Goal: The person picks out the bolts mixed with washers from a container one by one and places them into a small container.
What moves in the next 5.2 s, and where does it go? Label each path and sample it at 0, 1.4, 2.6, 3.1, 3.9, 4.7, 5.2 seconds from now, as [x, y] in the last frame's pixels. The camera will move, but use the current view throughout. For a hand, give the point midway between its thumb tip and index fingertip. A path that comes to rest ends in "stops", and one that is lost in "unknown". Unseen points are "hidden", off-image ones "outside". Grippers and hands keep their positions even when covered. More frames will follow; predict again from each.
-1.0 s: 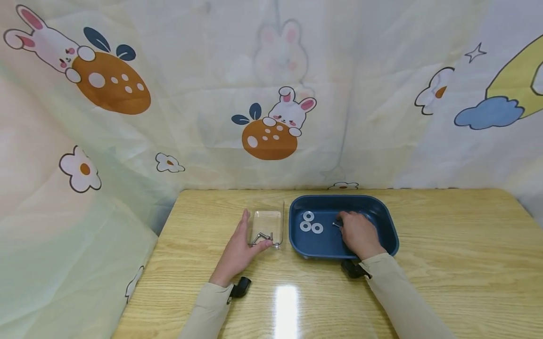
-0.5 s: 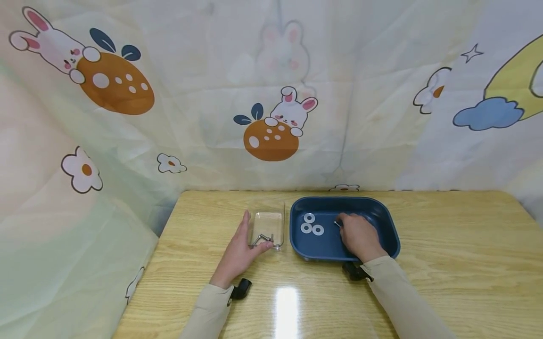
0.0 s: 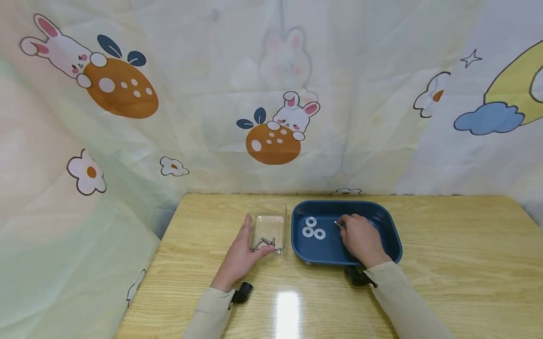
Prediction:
small silver bolt: [338, 223] [315, 229] [295, 227] [284, 226] [276, 227] [274, 233] [276, 234]
right hand: [344, 227] [317, 232] [296, 229] [286, 229] [278, 230] [275, 234] [276, 234]

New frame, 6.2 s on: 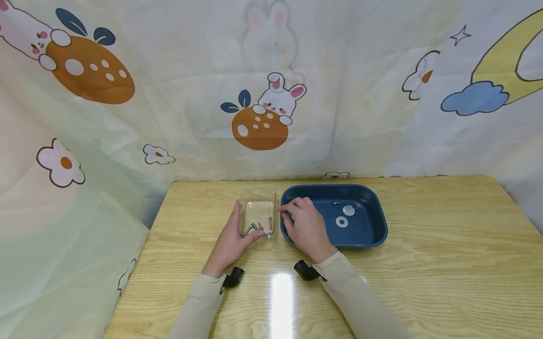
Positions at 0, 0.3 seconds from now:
right hand: [283, 213] [294, 207]

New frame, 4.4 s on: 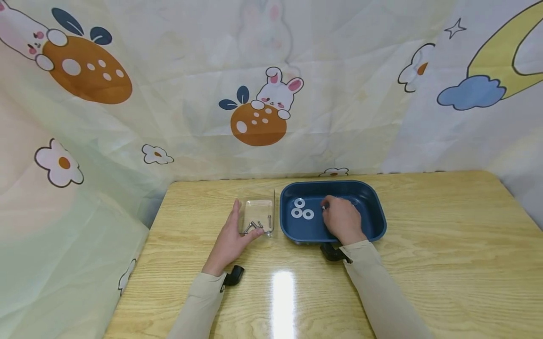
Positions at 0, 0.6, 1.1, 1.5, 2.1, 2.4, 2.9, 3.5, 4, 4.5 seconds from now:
small silver bolt: [324, 207] [322, 205] [315, 203] [309, 202] [300, 205] [293, 207] [279, 212] [268, 216] [266, 220] [264, 222]
right hand: [328, 209] [324, 205] [316, 205] [309, 202] [299, 206] [293, 209] [278, 213] [267, 218] [265, 221] [266, 222]

